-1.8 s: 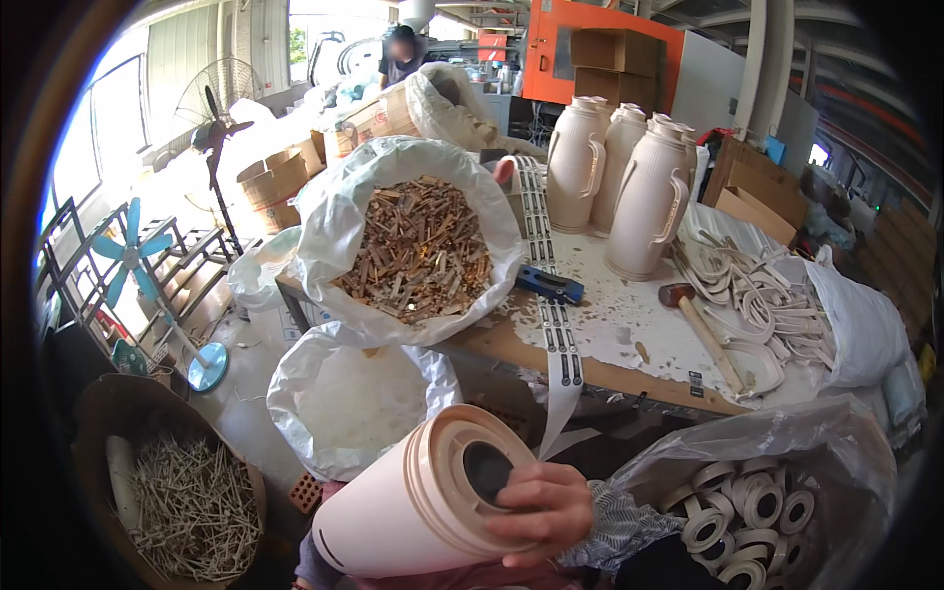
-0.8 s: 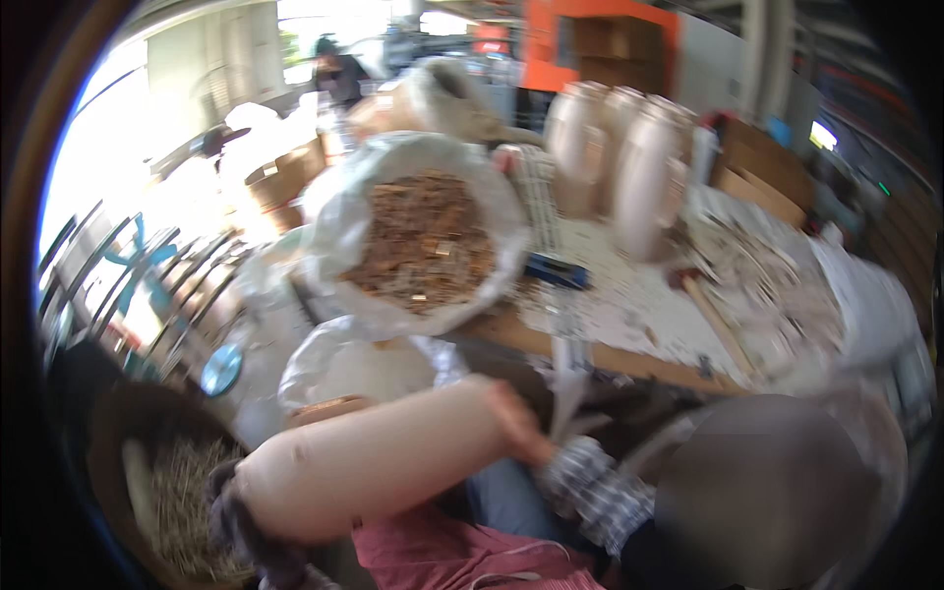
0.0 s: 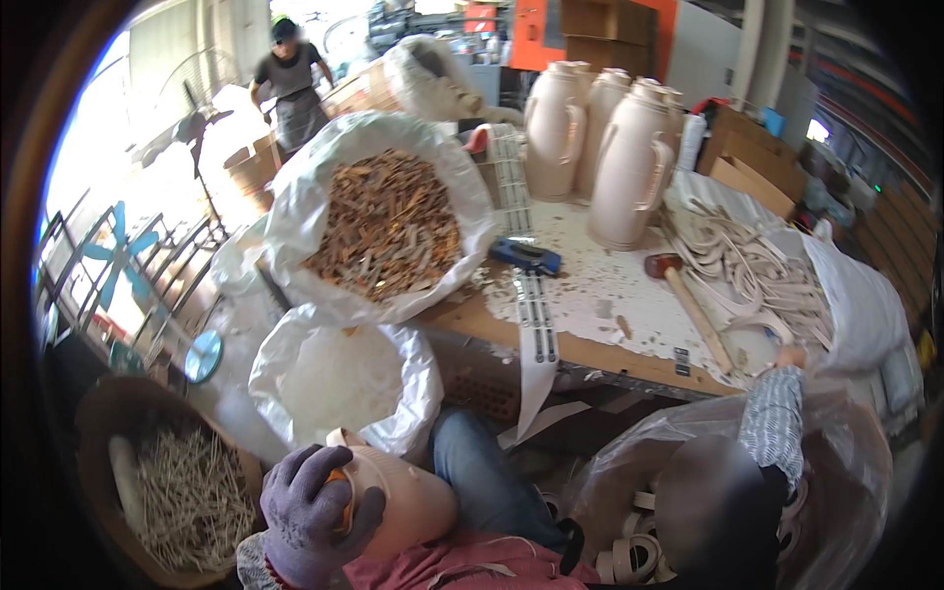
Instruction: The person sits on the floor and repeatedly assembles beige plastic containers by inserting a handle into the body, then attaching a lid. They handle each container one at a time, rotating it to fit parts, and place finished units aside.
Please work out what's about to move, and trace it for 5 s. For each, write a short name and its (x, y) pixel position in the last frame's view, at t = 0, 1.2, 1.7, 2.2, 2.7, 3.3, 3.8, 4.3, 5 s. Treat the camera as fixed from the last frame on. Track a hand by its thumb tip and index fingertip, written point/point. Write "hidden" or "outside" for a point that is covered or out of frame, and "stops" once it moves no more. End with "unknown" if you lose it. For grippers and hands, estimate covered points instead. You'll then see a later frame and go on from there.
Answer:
beige plastic jug body: (386, 501) (419, 489) (388, 522) (396, 575) (399, 566) (555, 221) (551, 167) stops
beige U-shaped carry handle: hidden (763, 226) (387, 362) (355, 412) (357, 421) (520, 240) hidden hidden hidden
left hand: (372, 495)/(349, 495) (412, 526)/(386, 521) outside (350, 529)/(357, 508) (344, 530)/(351, 514) (295, 535)/(290, 512) (290, 514)/(244, 468) outside outside
right hand: (776, 352)/(777, 357) (758, 254)/(763, 251) (437, 456)/(418, 445) (436, 489)/(418, 469) (442, 479)/(414, 481) (624, 223)/(619, 230) (548, 303)/(552, 272) (555, 317)/(559, 302) (450, 394)/(449, 388)

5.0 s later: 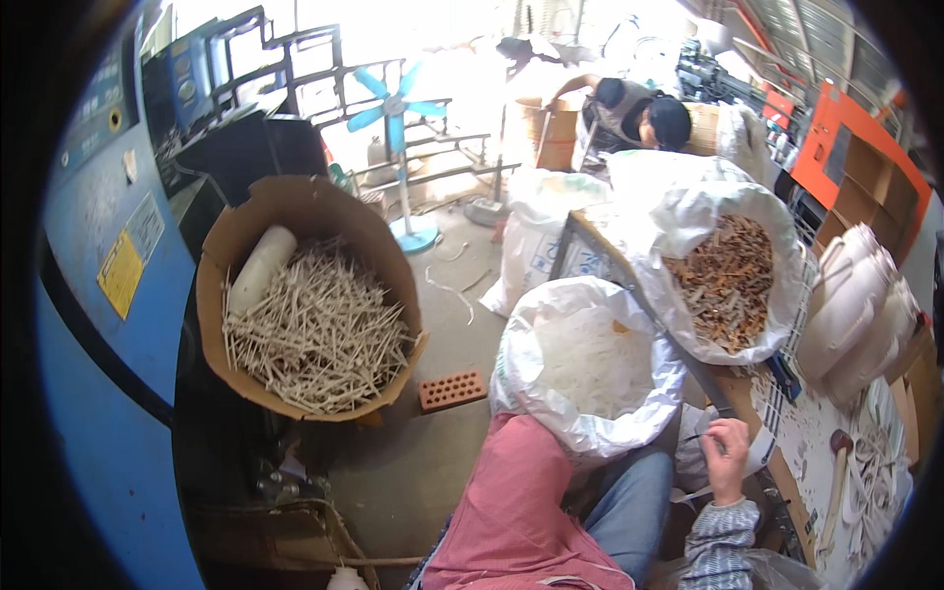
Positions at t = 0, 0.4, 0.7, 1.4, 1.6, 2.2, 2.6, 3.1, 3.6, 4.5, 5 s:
beige plastic jug body: (347, 580) (371, 436) (570, 490) (567, 458) (572, 461) (575, 461) (575, 461) (522, 460) (454, 449) (406, 336) (594, 403)
small black logo sticker: (696, 435) (675, 380) (639, 408) (584, 446) (587, 445) (582, 444) (592, 440) hidden hidden hidden hidden
translucent gasket ring: hidden hidden hidden hidden hidden hidden hidden hidden hidden (672, 399) (739, 394)
left hand: (349, 576)/(334, 566) (322, 458)/(325, 426) (567, 438)/(566, 382) (571, 402)/(571, 368) (574, 400)/(577, 370) (575, 421)/(581, 375) (574, 439)/(583, 371) (523, 448)/(498, 398) (477, 487)/(454, 437) (503, 358)/(502, 345) (690, 420)/(712, 348)
right hand: (703, 441)/(709, 437) (657, 442)/(684, 392) (641, 488)/(645, 421) (601, 437)/(602, 439) (601, 438)/(604, 441) (603, 437)/(604, 440) (594, 435)/(609, 432) (607, 465)/(606, 449) (567, 429)/(567, 427) (674, 396)/(672, 406) (742, 402)/(734, 376)

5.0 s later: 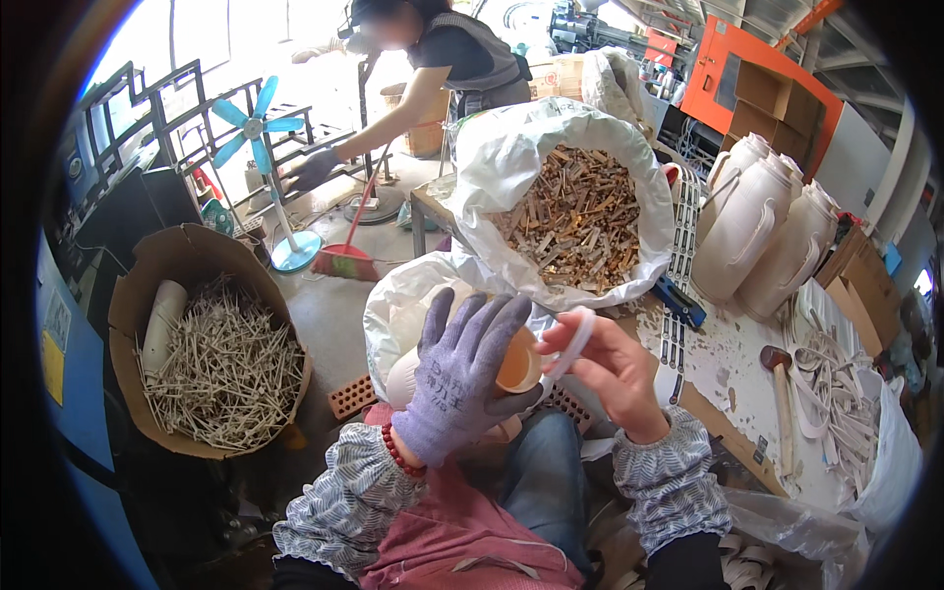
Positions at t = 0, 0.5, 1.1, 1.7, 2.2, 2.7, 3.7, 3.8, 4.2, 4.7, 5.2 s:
beige plastic jug body: (443, 381) (440, 385) (445, 394) (426, 468) (447, 463) (479, 523) (488, 527) (490, 525) (485, 509) (477, 512) (468, 518)
translucent gasket ring: (569, 345) (509, 381) hidden hidden hidden hidden hidden hidden hidden hidden hidden
copper trim strip: hidden hidden hidden hidden hidden hidden hidden hidden hidden (456, 442) (432, 474)
left hand: (529, 383)/(515, 300) (519, 417)/(516, 329) (514, 446)/(545, 398) (226, 467)/(234, 460) (427, 521)/(413, 481) (439, 486)/(444, 463) (463, 465)/(463, 465) (468, 463)/(464, 468) (449, 508)/(454, 479) (458, 454)/(454, 440) (416, 475)/(427, 454)
right hand: (574, 355)/(558, 326) (518, 396)/(510, 390) (532, 441)/(531, 434) (586, 286)/(579, 285) (584, 273)/(589, 277) (527, 315)/(520, 311) (482, 468)/(481, 459) (482, 468)/(489, 460) (601, 284)/(596, 274) (467, 448)/(467, 440) (451, 478)/(433, 462)

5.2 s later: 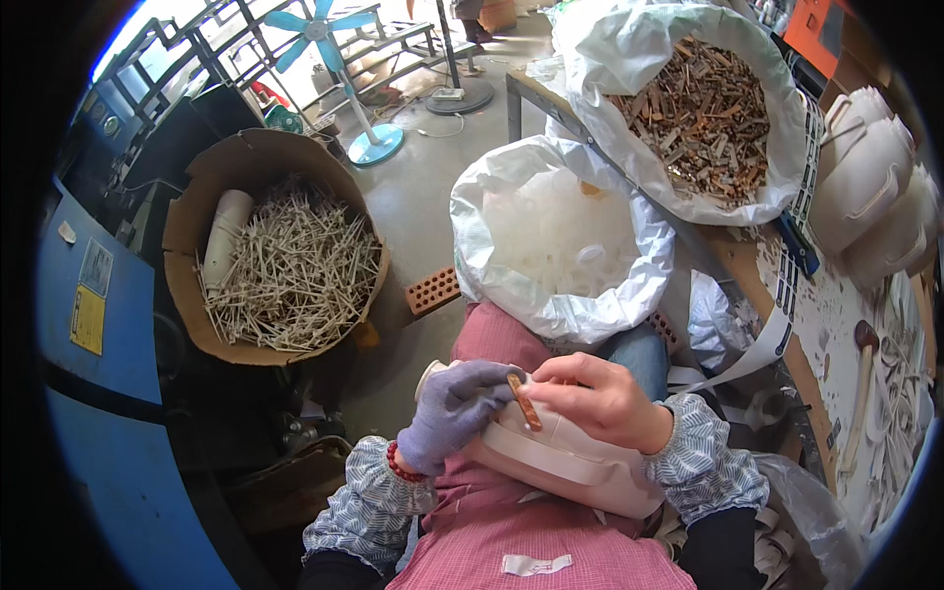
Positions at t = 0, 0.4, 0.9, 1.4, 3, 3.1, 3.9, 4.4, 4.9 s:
beige plastic jug body: (549, 450) (535, 440) (524, 434) (565, 431) (555, 352) (556, 347) (555, 326) (547, 391) (600, 390)
copper trim strip: (524, 401) (530, 440) (512, 473) hidden hidden hidden (558, 233) (613, 264) (685, 310)
beige threaded base ring: hidden hidden hidden hidden (697, 504) (706, 502) (723, 330) hidden hidden
beige U-shaped carry handle: hidden hidden hidden (885, 412) (885, 412) (885, 412) (885, 412) (885, 412) (898, 375)
left hand: (503, 399)/(520, 375) (511, 436)/(517, 405) (496, 502)/(493, 454) (499, 402)/(510, 353) (454, 247)/(475, 230) (432, 260)/(459, 246) (379, 314)/(400, 292) (603, 490)/(630, 445) (594, 420)/(633, 409)
right hand: (546, 409)/(529, 391) (529, 440)/(520, 420) (530, 492)/(527, 478) (596, 422)/(605, 393) (697, 517)/(703, 505) (708, 510)/(714, 493) (724, 319)/(713, 307) (642, 353)/(621, 353) (874, 375)/(881, 364)

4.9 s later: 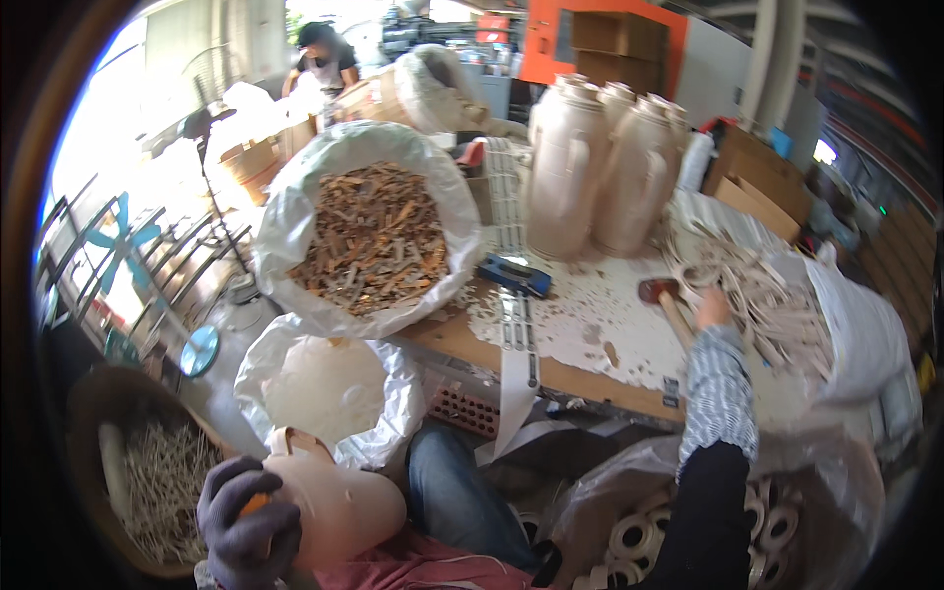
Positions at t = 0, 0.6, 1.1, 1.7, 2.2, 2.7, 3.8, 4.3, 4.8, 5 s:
beige plastic jug body: (325, 509) (353, 527) (333, 574) (369, 582) (279, 573) (623, 230) hidden hidden hidden hidden
copper trim strip: (302, 438) (335, 479) hidden hidden hidden hidden hidden hidden hidden hidden
beige U-shaped carry handle: (705, 283) (411, 319) (272, 431) (262, 471) hidden (583, 203) hidden hidden hidden hidden
left hand: (289, 527)/(283, 513) (390, 577)/(382, 559) (298, 572)/(255, 517) (322, 537)/(331, 531) (219, 530)/(226, 509) (273, 529)/(279, 518) outside outside outside outside
right hand: (686, 303)/(687, 290) (517, 399)/(475, 404) (369, 505)/(362, 495) (398, 500)/(383, 492) (302, 491)/(284, 459) (678, 246)/(675, 246) (548, 327)/(554, 317) (349, 310)/(341, 298) (280, 385)/(271, 381) (291, 392)/(285, 387)

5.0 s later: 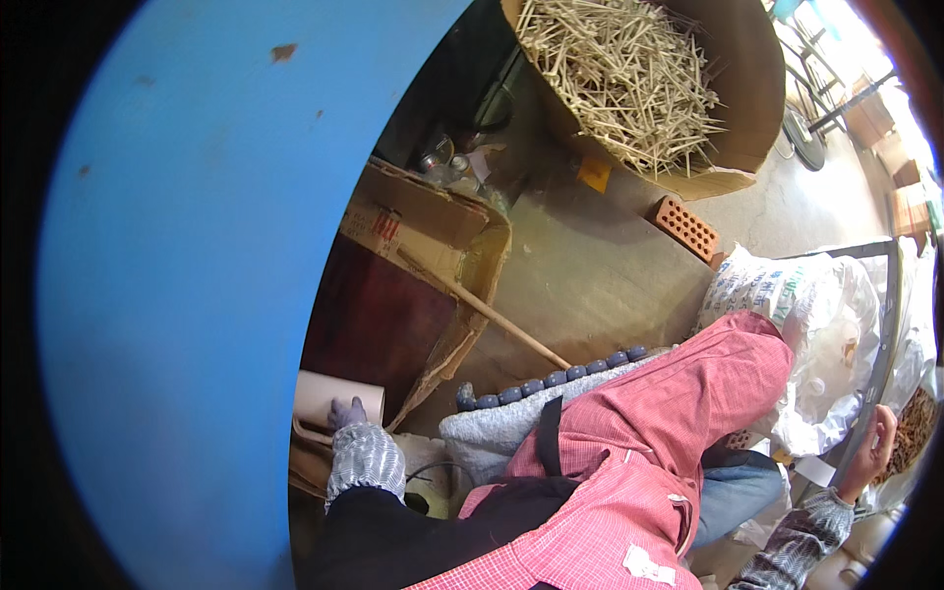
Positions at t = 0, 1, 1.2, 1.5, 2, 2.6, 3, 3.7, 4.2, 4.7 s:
beige plastic jug body: (336, 403) (858, 503) (853, 529) (861, 513) (857, 473) (848, 476) (887, 507) (843, 391) (869, 424) (847, 403)
small black logo sticker: hidden (852, 422) (830, 442) (794, 459) (785, 437) (784, 434) hidden hidden hidden hidden
translucent gasket ring: hidden hidden hidden hidden hidden hidden hidden hidden (824, 384) (804, 393)
left hand: (357, 399)/(326, 396) (864, 383)/(867, 322) (844, 421)/(863, 388) (831, 407)/(847, 383) (806, 412)/(837, 393) (815, 417)/(845, 390) (912, 406)/(928, 331) (875, 302)/(849, 301) (893, 284)/(866, 277) (874, 231)/(849, 233)
right hand: (874, 418)/(877, 409) (811, 455)/(833, 422) (785, 468)/(816, 446) (798, 469)/(802, 465) (794, 446)/(790, 448) (785, 432)/(798, 448) (817, 453)/(813, 443) (804, 360)/(790, 375) (818, 385)/(815, 384) (792, 407)/(792, 397)

